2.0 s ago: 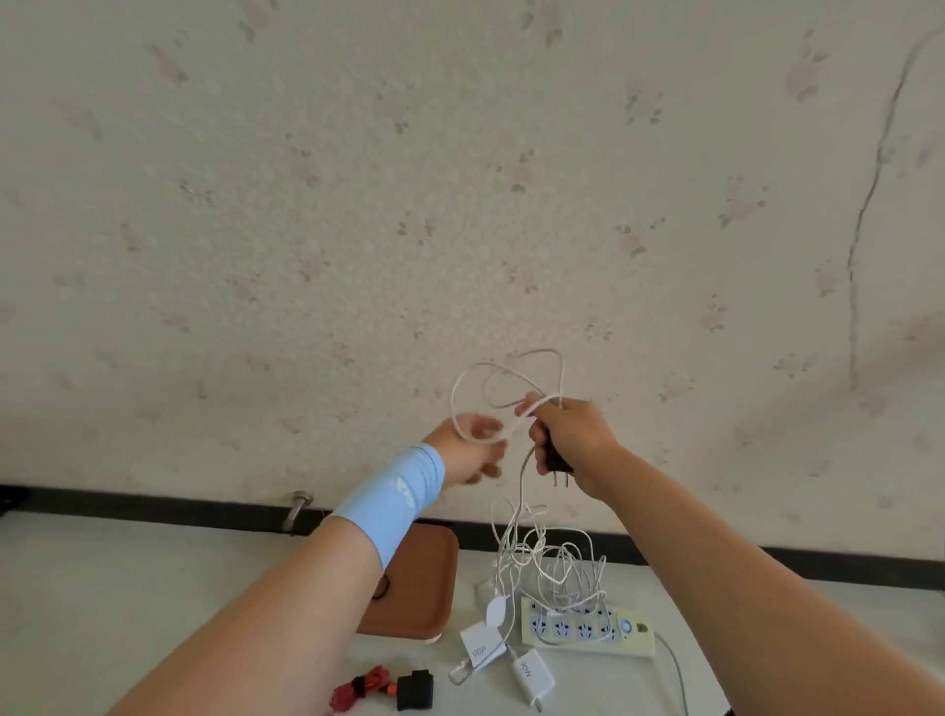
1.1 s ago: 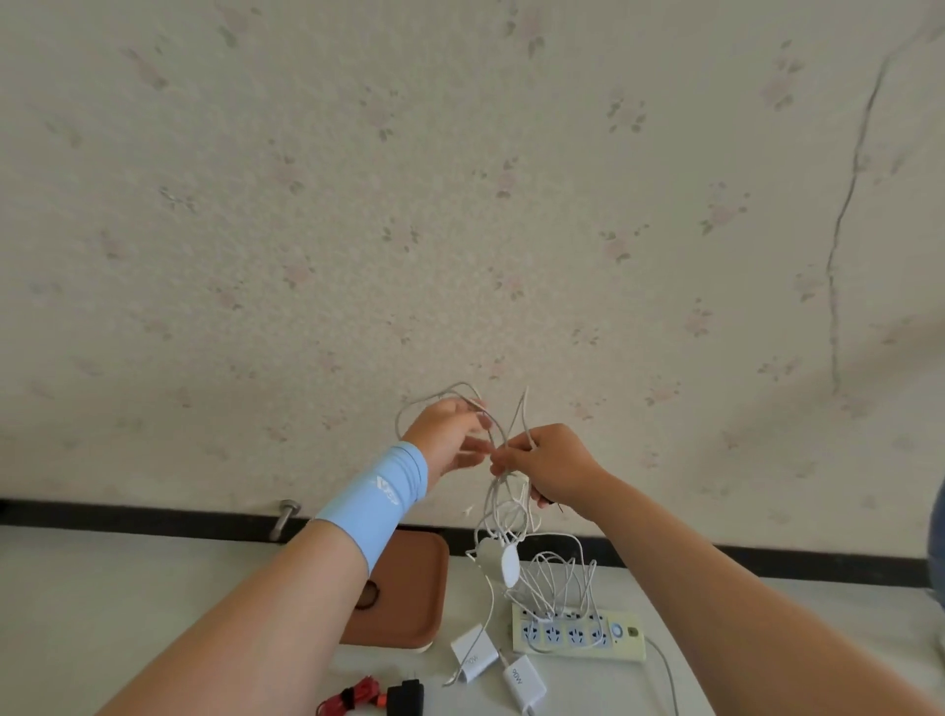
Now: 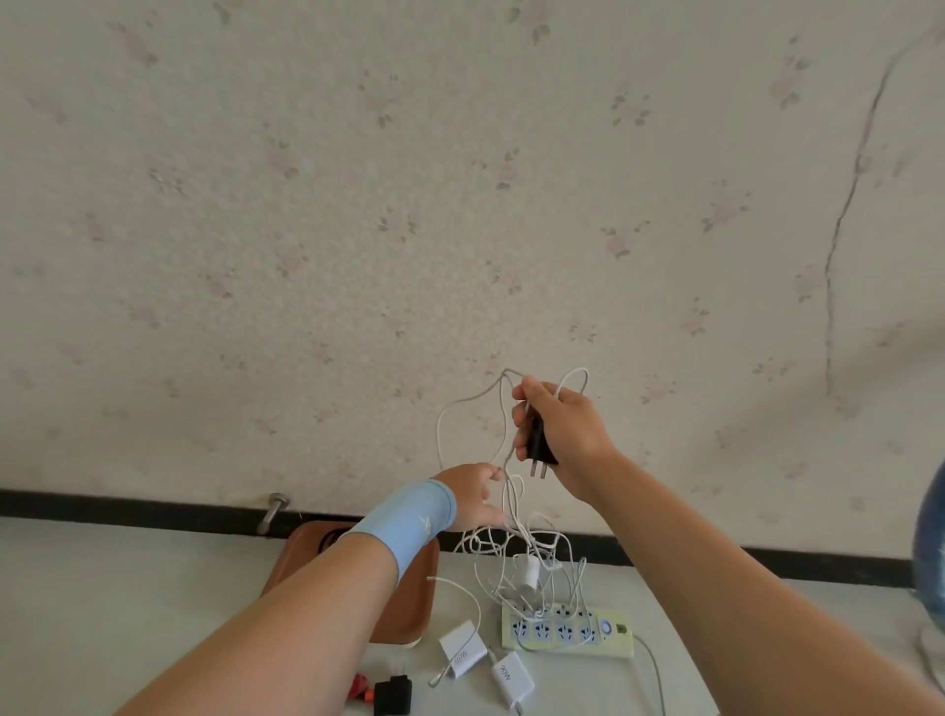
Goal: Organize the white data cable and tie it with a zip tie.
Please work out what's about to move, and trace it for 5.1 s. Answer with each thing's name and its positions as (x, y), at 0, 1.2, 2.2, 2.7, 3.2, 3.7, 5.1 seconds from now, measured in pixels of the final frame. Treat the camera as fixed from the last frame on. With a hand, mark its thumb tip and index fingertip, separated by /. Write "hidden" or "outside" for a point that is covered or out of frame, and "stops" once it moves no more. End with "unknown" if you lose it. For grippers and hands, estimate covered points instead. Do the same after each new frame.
white data cable with black plug: (520, 425) (500, 450) (468, 464) (519, 433) (495, 450) (504, 443) (420, 492)
small white charger with thin cord: (524, 573) (472, 641) stops
left hand: (510, 513)/(500, 479) (490, 440)/(490, 421) (415, 356)/(425, 365) (507, 446)/(516, 445) (463, 388)/(481, 395) (478, 453)/(497, 434) (358, 408)/(372, 425)
right hand: (526, 380)/(512, 400) (511, 438)/(509, 458) (478, 471)/(469, 482) (505, 385)/(494, 393) (506, 451)/(486, 447) (493, 396)/(486, 411) (412, 459)/(388, 490)

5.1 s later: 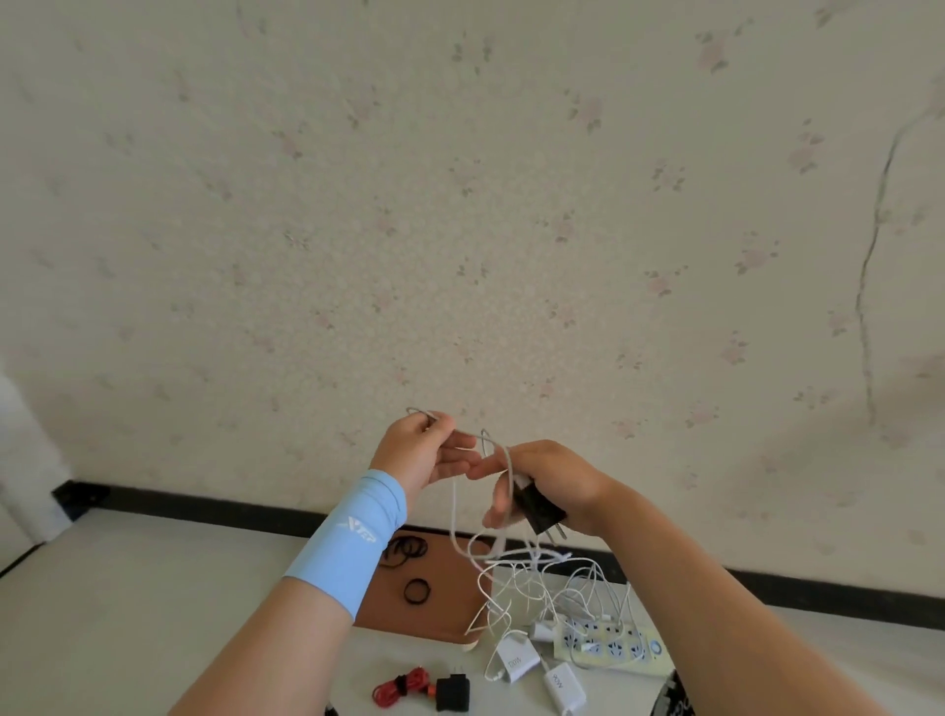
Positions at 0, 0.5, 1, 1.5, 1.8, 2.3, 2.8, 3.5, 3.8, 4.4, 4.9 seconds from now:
white data cable with black plug: (499, 484) (443, 515) (472, 508) (458, 500) (483, 476) (495, 498) (514, 488) (546, 446) (550, 434) (546, 460) (546, 444)
left hand: (451, 415)/(461, 429) (411, 451)/(394, 491) (473, 462)/(466, 488) (464, 464)/(459, 485) (454, 424)/(449, 449) (457, 384)/(473, 407) (428, 376)/(416, 365) (498, 481)/(520, 450) (472, 439)/(485, 458) (488, 455)/(511, 450) (522, 431)/(532, 455)
right hand: (493, 456)/(472, 482) (457, 463)/(459, 500) (489, 450)/(480, 483) (509, 447)/(503, 475) (544, 421)/(541, 451) (472, 537)/(481, 555) (490, 483)/(494, 510) (533, 419)/(519, 432) (553, 407)/(542, 419) (540, 430)/(533, 444) (535, 422)/(532, 429)

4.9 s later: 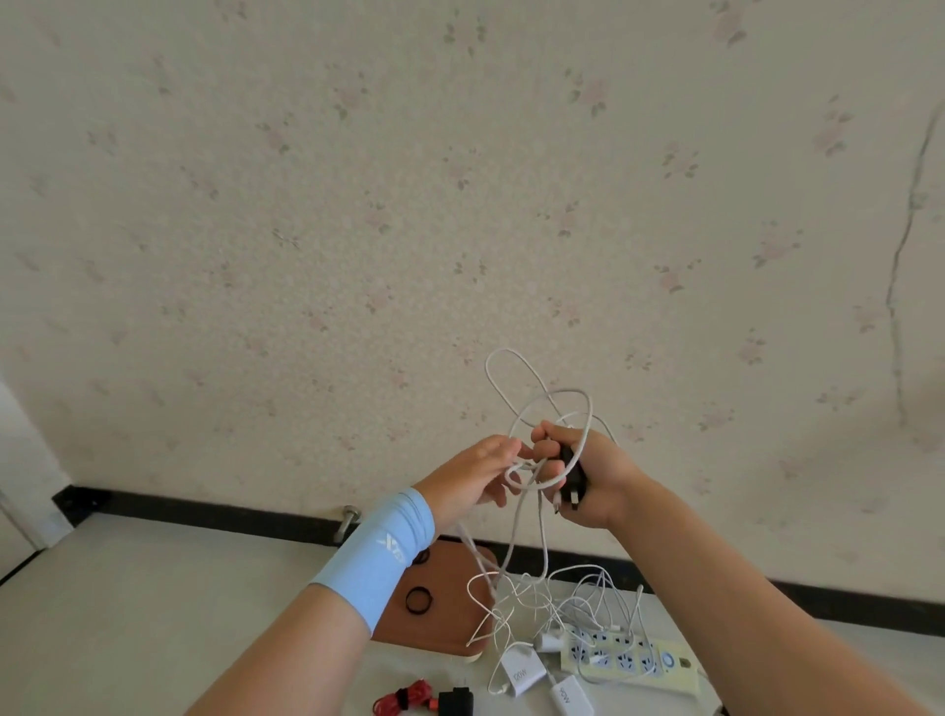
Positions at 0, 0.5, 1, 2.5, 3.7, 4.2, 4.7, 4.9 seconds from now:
white data cable with black plug: (549, 455) (551, 442) (551, 475) (525, 456) (515, 479) (480, 482) (538, 455) (542, 456)
left hand: (522, 441)/(534, 466) (454, 429)/(471, 435) (361, 516)/(363, 525) (468, 432)/(487, 438) (452, 404)/(456, 431) (396, 389)/(415, 403) (491, 470)/(507, 460) (506, 444)/(519, 469)
right hand: (538, 430)/(534, 439) (557, 429)/(554, 432) (567, 429)/(556, 438) (486, 444)/(500, 468) (491, 468)/(484, 497) (486, 557)/(477, 554) (513, 440)/(505, 439) (522, 438)/(513, 433)

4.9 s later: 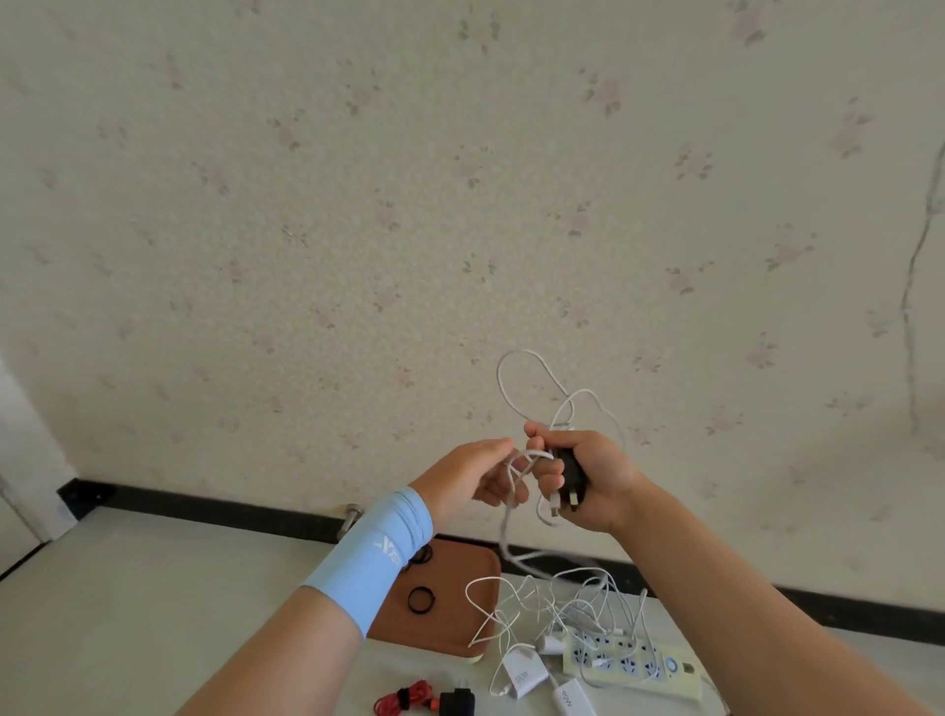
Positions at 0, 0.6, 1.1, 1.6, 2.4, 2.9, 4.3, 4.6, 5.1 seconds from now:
white data cable with black plug: (551, 458) (564, 460) (580, 463) (577, 467) (496, 473) (494, 461) (523, 435) (515, 490) (521, 468)
left hand: (514, 444)/(527, 471) (521, 428)/(502, 473) (515, 463)/(503, 481) (498, 498)/(494, 522) (470, 447)/(484, 447) (478, 432)/(488, 425) (377, 470)/(394, 471) (422, 465)/(452, 474) (472, 444)/(480, 433)
right hand: (530, 440)/(521, 433) (555, 444)/(544, 428) (570, 449)/(556, 436) (559, 447)/(545, 441) (506, 464)/(492, 493) (489, 505)/(489, 521) (552, 438)/(539, 449) (537, 488)/(531, 502) (543, 458)/(532, 470)

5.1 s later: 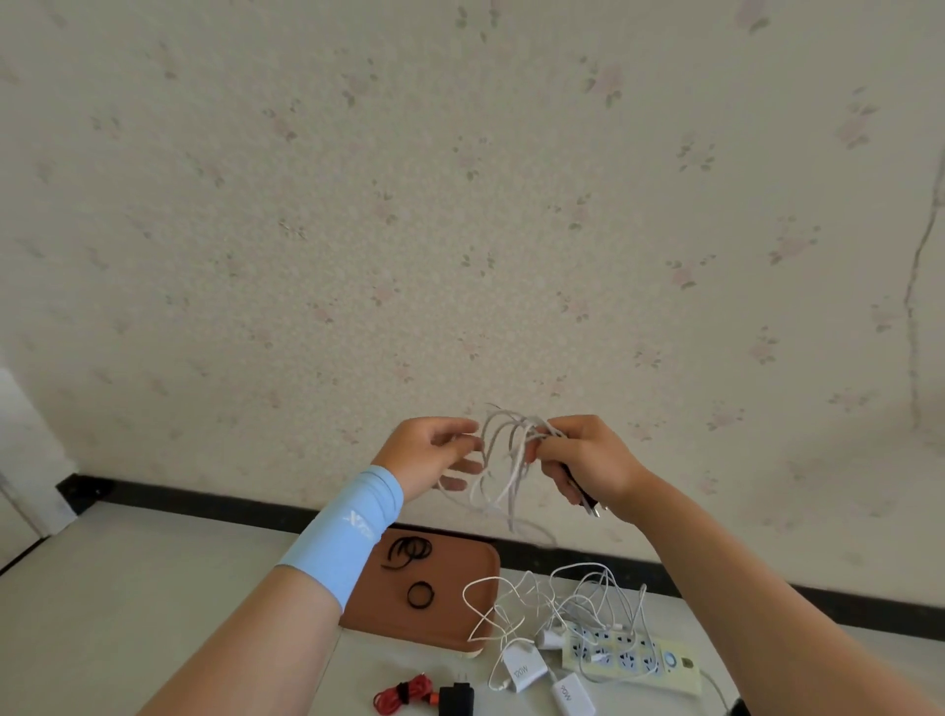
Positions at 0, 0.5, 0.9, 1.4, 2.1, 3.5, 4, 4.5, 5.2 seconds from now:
white data cable with black plug: (520, 464) (506, 500) (488, 501) (493, 516) (501, 493) (507, 466) (520, 494) (492, 502) (504, 486)
left hand: (471, 439)/(479, 428) (504, 457)/(528, 431) (492, 477)/(500, 469) (492, 485)/(506, 508) (447, 451)/(474, 443) (383, 372)/(409, 369) (381, 500)/(374, 508) (503, 490)/(500, 484) (479, 432)/(485, 460)
right hand: (542, 453)/(531, 465) (527, 491)/(520, 501) (511, 476)/(513, 494) (507, 481)/(520, 501) (534, 459)/(533, 481) (542, 460)/(543, 486) (528, 473)/(528, 496) (520, 453)/(518, 477) (495, 446)/(495, 482)

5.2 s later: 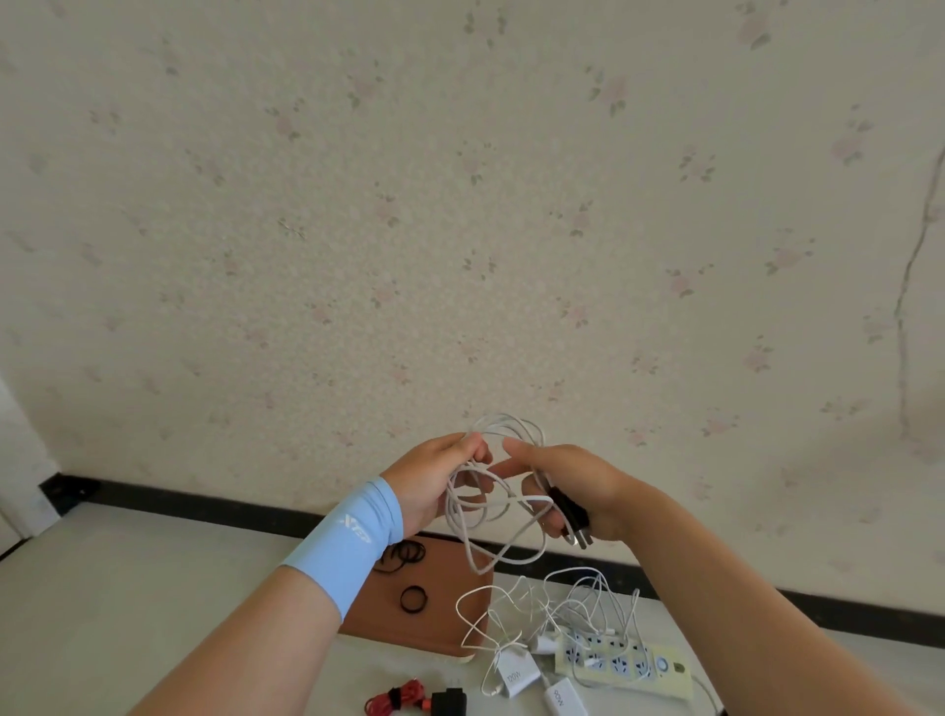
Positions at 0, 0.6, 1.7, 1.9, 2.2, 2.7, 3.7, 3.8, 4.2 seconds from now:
white data cable with black plug: (505, 490) (520, 467) (519, 479) (522, 470) (533, 481) (523, 499) (509, 506) (506, 510) (566, 444)
left hand: (480, 436)/(487, 464) (509, 429)/(510, 460) (494, 415)/(494, 451) (497, 423)/(501, 457) (507, 427)/(505, 460) (486, 415)/(484, 459) (489, 399)/(525, 410) (493, 396)/(531, 417) (506, 451)/(524, 450)
right hand: (497, 450)/(495, 486) (529, 479)/(554, 494) (499, 457)/(514, 494) (551, 460)/(554, 476) (586, 463)/(587, 472) (529, 513)/(513, 499) (464, 511)/(460, 505) (461, 502)/(459, 499) (541, 416)/(548, 423)

